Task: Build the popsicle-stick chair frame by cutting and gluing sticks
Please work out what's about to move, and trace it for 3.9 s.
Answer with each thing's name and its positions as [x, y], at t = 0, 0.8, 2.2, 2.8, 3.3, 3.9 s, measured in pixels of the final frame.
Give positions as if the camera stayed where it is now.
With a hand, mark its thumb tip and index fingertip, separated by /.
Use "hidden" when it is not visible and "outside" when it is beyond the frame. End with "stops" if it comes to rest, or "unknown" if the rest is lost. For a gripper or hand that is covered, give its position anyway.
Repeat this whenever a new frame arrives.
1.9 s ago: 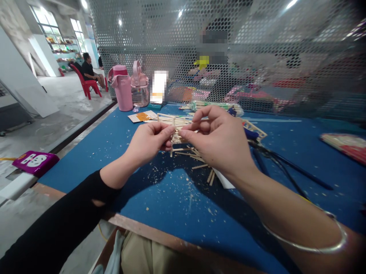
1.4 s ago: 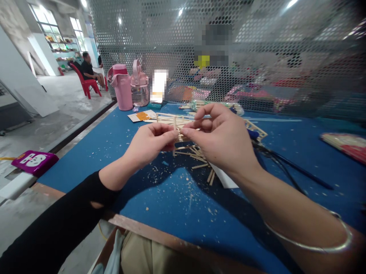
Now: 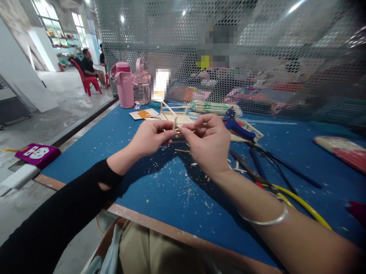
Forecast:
short wooden stick piece: [176, 126] [171, 132] [171, 132] [170, 132] [170, 132] [181, 131]
left hand: [179, 133]/[181, 135] [171, 135]/[174, 137] [170, 133]/[170, 141] [171, 139]/[174, 138] [170, 136]/[172, 135] [180, 136]/[182, 135]
right hand: [181, 128]/[195, 126] [174, 134]/[183, 132] [172, 134]/[181, 126] [172, 134]/[181, 127] [174, 135]/[182, 128] [179, 135]/[185, 128]

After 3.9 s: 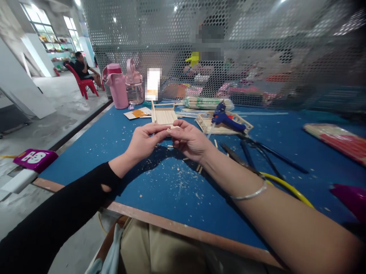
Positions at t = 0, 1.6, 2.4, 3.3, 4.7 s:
white and orange card: hidden hidden [195, 123] [206, 128] [202, 118]
short wooden stick piece: [170, 128] [168, 134] hidden hidden [186, 127]
left hand: [170, 132]/[172, 131] [170, 139]/[168, 136] [164, 130]/[165, 130] [164, 132]/[171, 132] [184, 128]/[184, 132]

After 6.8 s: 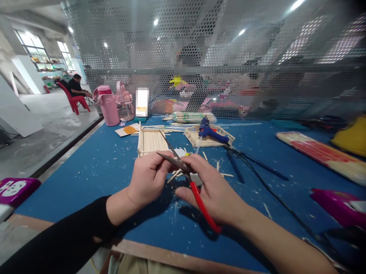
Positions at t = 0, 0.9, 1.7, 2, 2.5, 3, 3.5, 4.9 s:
scissors with red and yellow handles: [187, 168] [191, 174] [189, 171] [189, 170] [190, 172] [212, 148] [216, 147] [191, 167]
short wooden stick piece: hidden hidden hidden hidden hidden [181, 162] [189, 166] hidden
left hand: [172, 159]/[178, 162] [176, 162]/[184, 166] [175, 161]/[180, 173] [174, 161]/[181, 173] [178, 159]/[180, 172] [181, 161]/[183, 168] [188, 168]/[191, 169] [178, 162]/[181, 160]
right hand: [173, 187]/[174, 167] [179, 187]/[178, 169] [179, 201]/[177, 169] [177, 200]/[178, 168] [177, 190]/[179, 169] [188, 159]/[193, 154] [192, 162]/[196, 152] [175, 190]/[181, 161]

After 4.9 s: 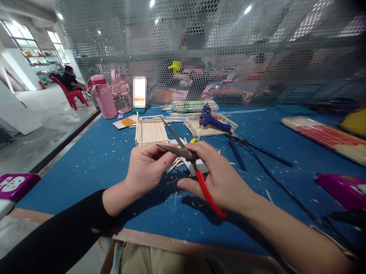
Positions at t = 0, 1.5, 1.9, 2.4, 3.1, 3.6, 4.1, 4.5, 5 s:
scissors with red and yellow handles: [191, 156] [193, 157] [192, 158] [193, 160] [192, 160] [214, 147] [217, 165] stops
left hand: [177, 151]/[180, 148] [178, 153]/[183, 153] [173, 156]/[182, 154] [173, 157]/[181, 155] [174, 157]/[182, 159] [140, 120]/[142, 120] [147, 130]/[150, 130] [146, 133]/[150, 135] [146, 126]/[149, 130]
right hand: [174, 180]/[180, 151] [179, 192]/[181, 152] [179, 197]/[180, 152] [179, 199]/[181, 156] [183, 190]/[182, 158] [200, 151]/[203, 144] [222, 169]/[215, 162] [161, 140]/[159, 144] [154, 146]/[157, 148]

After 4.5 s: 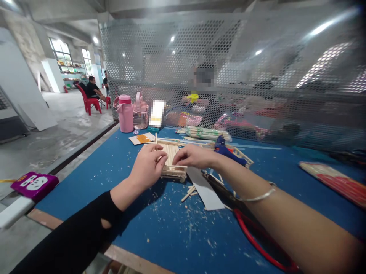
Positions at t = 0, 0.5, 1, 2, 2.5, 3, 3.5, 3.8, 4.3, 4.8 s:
scissors with red and yellow handles: [233, 202] [233, 202] [233, 202] [233, 202] [235, 201] [242, 202] [224, 186] [216, 195] [215, 192] [219, 192]
short wooden stick piece: [156, 139] hidden hidden [208, 188] [200, 177] [197, 170] [198, 170] [197, 170] [196, 170] [194, 170]
left hand: [165, 157]/[168, 159] [165, 150]/[166, 153] [166, 164]/[168, 166] [216, 187]/[209, 192] [208, 173]/[200, 179] [201, 167]/[197, 174] [206, 170]/[198, 174] [209, 177]/[204, 184] [208, 179]/[205, 180] [201, 168]/[197, 176]
right hand: [176, 165]/[174, 168] [169, 170]/[171, 172] [197, 152]/[196, 156] [219, 185]/[215, 173] [260, 229]/[229, 197] [269, 221]/[244, 198] [214, 192]/[203, 176] [203, 218]/[195, 180] [198, 219]/[200, 178] [225, 231]/[198, 176]

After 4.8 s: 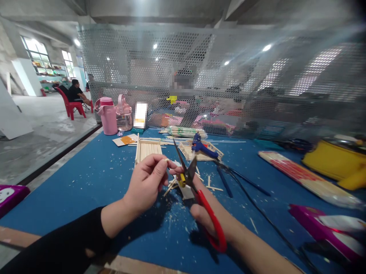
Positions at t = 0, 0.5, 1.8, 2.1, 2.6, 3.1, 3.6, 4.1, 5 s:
scissors with red and yellow handles: [189, 179] [189, 180] [191, 185] [192, 185] [189, 184] [190, 187] [198, 181] [189, 184] [190, 185]
short wooden stick piece: [167, 161] hidden hidden hidden hidden hidden [172, 168] hidden hidden
left hand: [172, 158]/[171, 166] [180, 171]/[181, 175] [179, 176]/[188, 183] [179, 173]/[183, 181] [178, 173]/[180, 179] [175, 176]/[177, 183] [178, 166]/[174, 178] stops
right hand: [192, 211]/[174, 168] [174, 201]/[178, 173] [183, 218]/[173, 179] [186, 212]/[173, 179] [181, 213]/[173, 178] [173, 202]/[175, 180] [183, 187]/[181, 178] [174, 205]/[176, 179] [179, 206]/[175, 179]

